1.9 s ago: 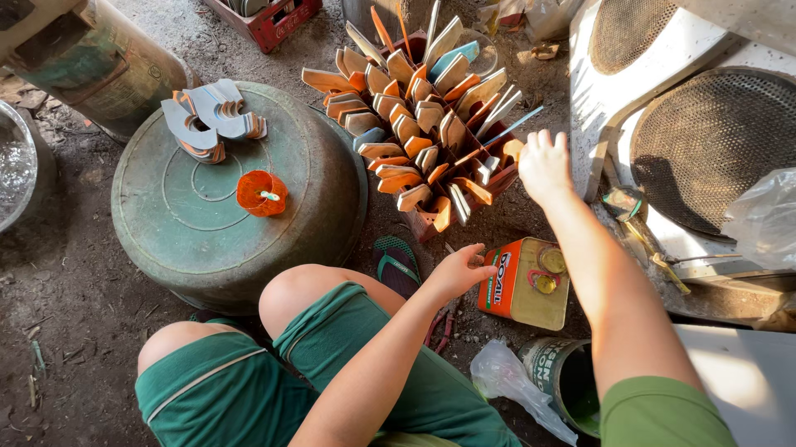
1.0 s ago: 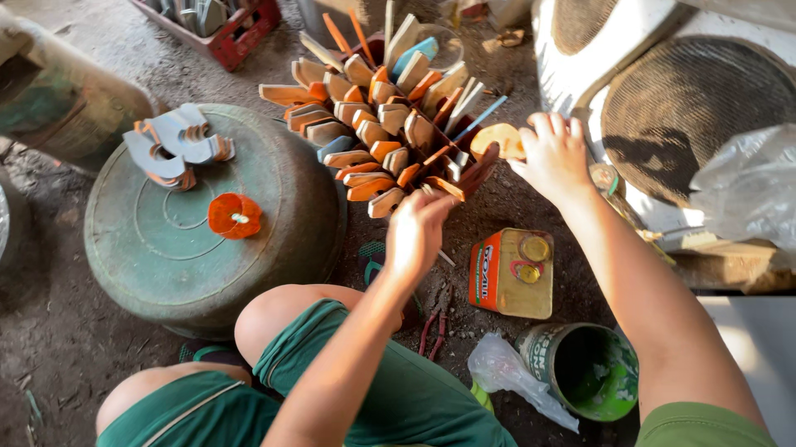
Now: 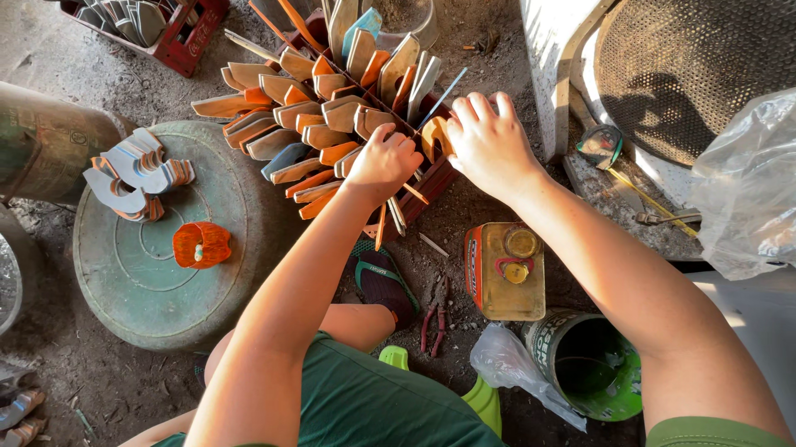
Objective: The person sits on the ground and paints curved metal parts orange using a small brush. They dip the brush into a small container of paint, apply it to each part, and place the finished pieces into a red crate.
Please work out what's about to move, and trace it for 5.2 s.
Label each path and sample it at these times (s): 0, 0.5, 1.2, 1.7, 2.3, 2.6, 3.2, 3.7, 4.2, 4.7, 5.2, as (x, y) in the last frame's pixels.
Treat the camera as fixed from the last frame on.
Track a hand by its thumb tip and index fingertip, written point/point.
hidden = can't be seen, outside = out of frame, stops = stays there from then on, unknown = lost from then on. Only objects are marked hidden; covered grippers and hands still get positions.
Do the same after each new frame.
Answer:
orange flat blade-shaped piece: (434, 137) (433, 150) (425, 159) stops
left hand: (409, 163)/(409, 164) (398, 164)/(404, 162) (393, 170)/(413, 139) (390, 166)/(411, 126) (389, 163)/(418, 112) (389, 160)/(417, 117) (381, 159)/(414, 124) (257, 131)/(252, 103) (91, 271)/(51, 263) (132, 275)/(109, 268) (140, 302)/(113, 290)
right hand: (450, 158)/(449, 121) (451, 168)/(445, 141) (447, 193)/(450, 147) (439, 210)/(448, 178) (446, 223)/(446, 211) (443, 226)/(445, 211) (442, 223)/(445, 208) (449, 209)/(453, 195) (376, 145)/(377, 140) (137, 225)/(123, 198) (150, 219)/(145, 192)

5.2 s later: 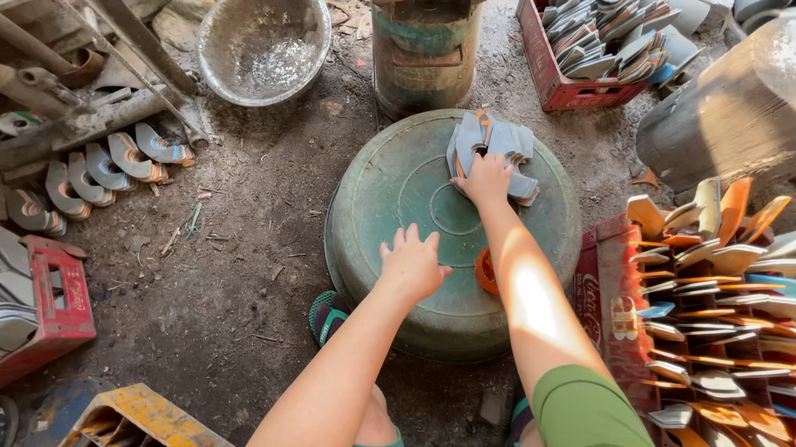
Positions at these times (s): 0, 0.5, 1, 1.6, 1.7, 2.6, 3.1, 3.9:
gray curved pieces: (469, 143) (476, 141) (476, 170) (452, 237) (446, 221) (441, 244) (440, 194) (624, 241)
orange curved piece with gray patches: hidden hidden hidden hidden hidden (441, 303) outside outside
left hand: (450, 272)/(434, 233) (450, 274)/(434, 236) (441, 263)/(428, 230) (423, 240)/(403, 239) (429, 221)/(420, 237) (404, 246)/(407, 244) (434, 217)/(419, 191) (573, 292)/(613, 257)
right hand: (456, 181)/(478, 164) (468, 171)/(481, 161) (490, 195)/(478, 181) (456, 242)/(441, 257) (445, 245)/(436, 255) (434, 268)/(447, 260) (454, 277)/(483, 221) (648, 211)/(609, 189)

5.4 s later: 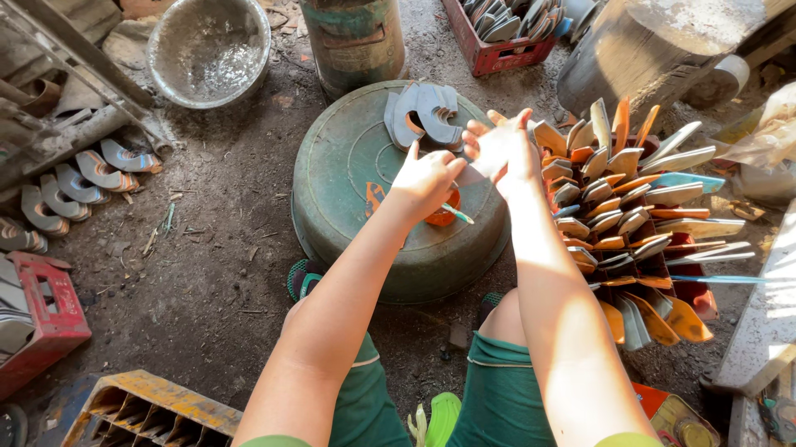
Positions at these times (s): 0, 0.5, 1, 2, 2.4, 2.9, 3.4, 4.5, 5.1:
gray curved pieces: (488, 155) (413, 171) (434, 173) (412, 132) (437, 133) (430, 134) (406, 130) (445, 152) (428, 156)
green and white toothbrush: (455, 212) (444, 208) (445, 196) (478, 175) (476, 159) (458, 155) (443, 192) (455, 191) (455, 196)
left hand: (444, 189)/(456, 172) (414, 209)/(404, 188) (433, 211)/(426, 193) (387, 171)/(390, 153) (405, 175)/(414, 155) (397, 176)/(406, 158) (380, 164)/(385, 157) (418, 185)/(420, 179) (443, 191)/(425, 173)
right hand: (525, 116)/(489, 123) (455, 222)/(460, 210) (454, 193)/(460, 197) (500, 185)/(490, 195) (494, 182)/(490, 157) (486, 172)/(473, 157) (462, 184)/(463, 187) (469, 181)/(468, 183) (466, 190)/(467, 190)

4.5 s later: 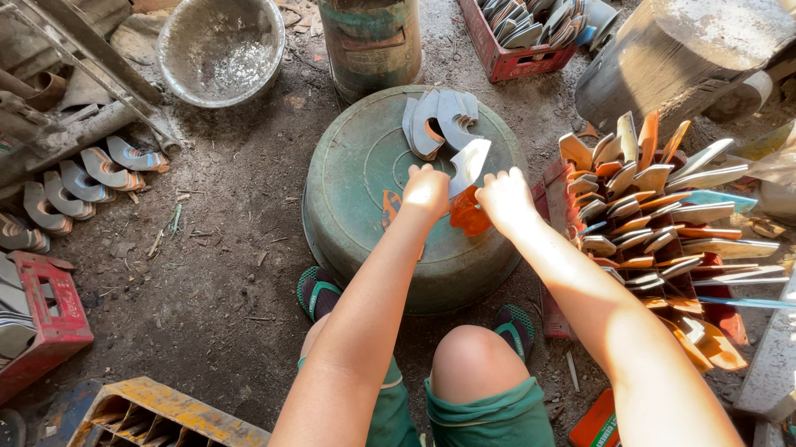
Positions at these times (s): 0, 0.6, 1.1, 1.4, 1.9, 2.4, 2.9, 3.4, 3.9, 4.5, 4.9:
gray curved pieces: (468, 166) (447, 168) (442, 180) (449, 180) (436, 178) (456, 188) (454, 188) (446, 189) (450, 179) (422, 151) (435, 176)
green and white toothbrush: (478, 207) (478, 213) (488, 197) (486, 199) (464, 215) (473, 213) (483, 211) (485, 219) (486, 223) (501, 204) (485, 201)
left hand: (438, 200)/(440, 193) (462, 206)/(443, 186) (446, 221)/(435, 197) (455, 221)/(443, 199) (450, 215)/(432, 191) (462, 228)/(451, 204) (462, 229)/(450, 205) (457, 222)/(443, 206) (461, 217)/(447, 202) (400, 196)/(403, 184) (406, 211)/(413, 200)
right hand: (492, 198)/(491, 200) (489, 207)/(490, 206) (498, 199)/(505, 197) (502, 196)/(502, 199) (489, 214)/(489, 213) (480, 214)/(482, 212) (488, 213)/(503, 208) (497, 224)/(510, 223) (494, 227)/(504, 227) (526, 229)/(524, 227) (502, 227)/(503, 203)

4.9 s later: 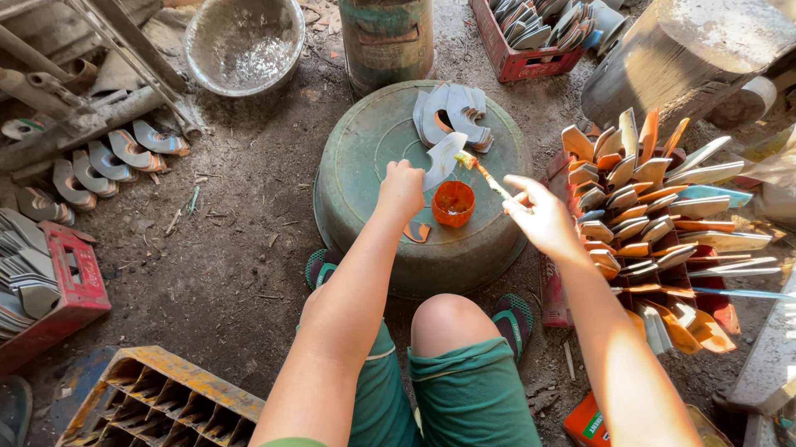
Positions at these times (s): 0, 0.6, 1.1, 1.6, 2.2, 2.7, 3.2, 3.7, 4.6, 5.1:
gray curved pieces: (443, 159) (447, 174) (457, 175) (461, 170) (463, 165) (461, 161) (466, 157) (455, 166) (462, 159) (468, 163)
green and white toothbrush: (490, 180) (492, 178) (493, 175) (473, 189) (505, 171) (493, 166) (504, 158) (509, 168) (496, 172) (495, 174)
left hand: (414, 192)/(421, 182) (406, 199)/(425, 186) (419, 197)/(434, 191) (427, 190)/(435, 188) (428, 198)/(439, 185) (429, 187)/(436, 184) (430, 189)/(438, 182) (419, 200)/(433, 178) (437, 200)/(435, 152) (432, 199)/(432, 143)
right hand: (506, 206)/(507, 183) (503, 206)/(500, 196) (505, 196)/(503, 187) (491, 207)/(485, 197) (512, 194)/(513, 178) (498, 189)/(502, 174) (506, 183)/(510, 168) (521, 190)/(521, 173) (513, 194)/(509, 181) (510, 195)/(508, 180)

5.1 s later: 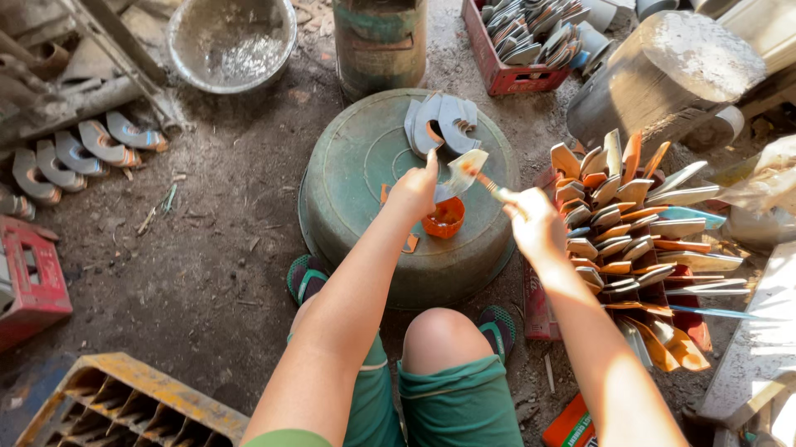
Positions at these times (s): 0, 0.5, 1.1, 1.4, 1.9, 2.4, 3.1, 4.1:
gray curved pieces: (461, 173) (456, 165) (471, 154) (463, 146) (463, 143) (482, 157) (432, 131) (416, 139)
green and white toothbrush: (490, 185) (492, 185) (489, 203) (512, 169) (492, 174) (531, 153) (490, 187) (478, 196)
left hand: (425, 207)/(427, 152) (429, 201)/(415, 146) (434, 194)/(429, 129) (432, 187)/(421, 122) (437, 181)/(422, 124) (443, 193)/(445, 128) (427, 159)/(428, 151) (408, 144)/(422, 147)
right hand: (504, 207)/(503, 192) (507, 208)/(503, 193) (504, 219)/(497, 213) (528, 200)/(524, 183) (509, 195)/(506, 188) (547, 180)/(544, 171) (523, 196)/(511, 196) (504, 209)/(499, 201)

